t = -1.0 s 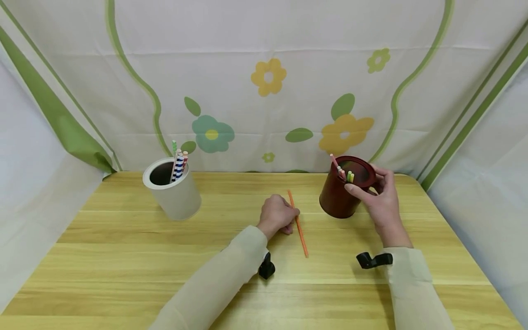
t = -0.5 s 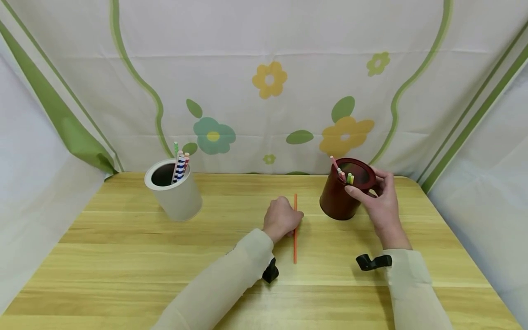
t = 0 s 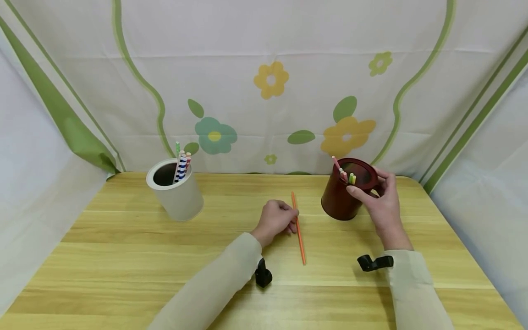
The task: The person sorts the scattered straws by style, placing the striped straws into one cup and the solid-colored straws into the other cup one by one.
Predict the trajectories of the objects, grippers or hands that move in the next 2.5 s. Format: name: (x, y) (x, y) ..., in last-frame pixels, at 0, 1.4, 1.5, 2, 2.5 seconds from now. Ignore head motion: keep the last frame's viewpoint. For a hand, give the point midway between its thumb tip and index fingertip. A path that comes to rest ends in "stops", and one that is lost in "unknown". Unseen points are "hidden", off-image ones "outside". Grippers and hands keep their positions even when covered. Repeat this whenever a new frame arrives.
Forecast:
solid orange straw: (299, 227) (288, 207) (288, 203) (282, 171) (298, 148)
left hand: (299, 216) (285, 197) (284, 192) (275, 164) (291, 143)

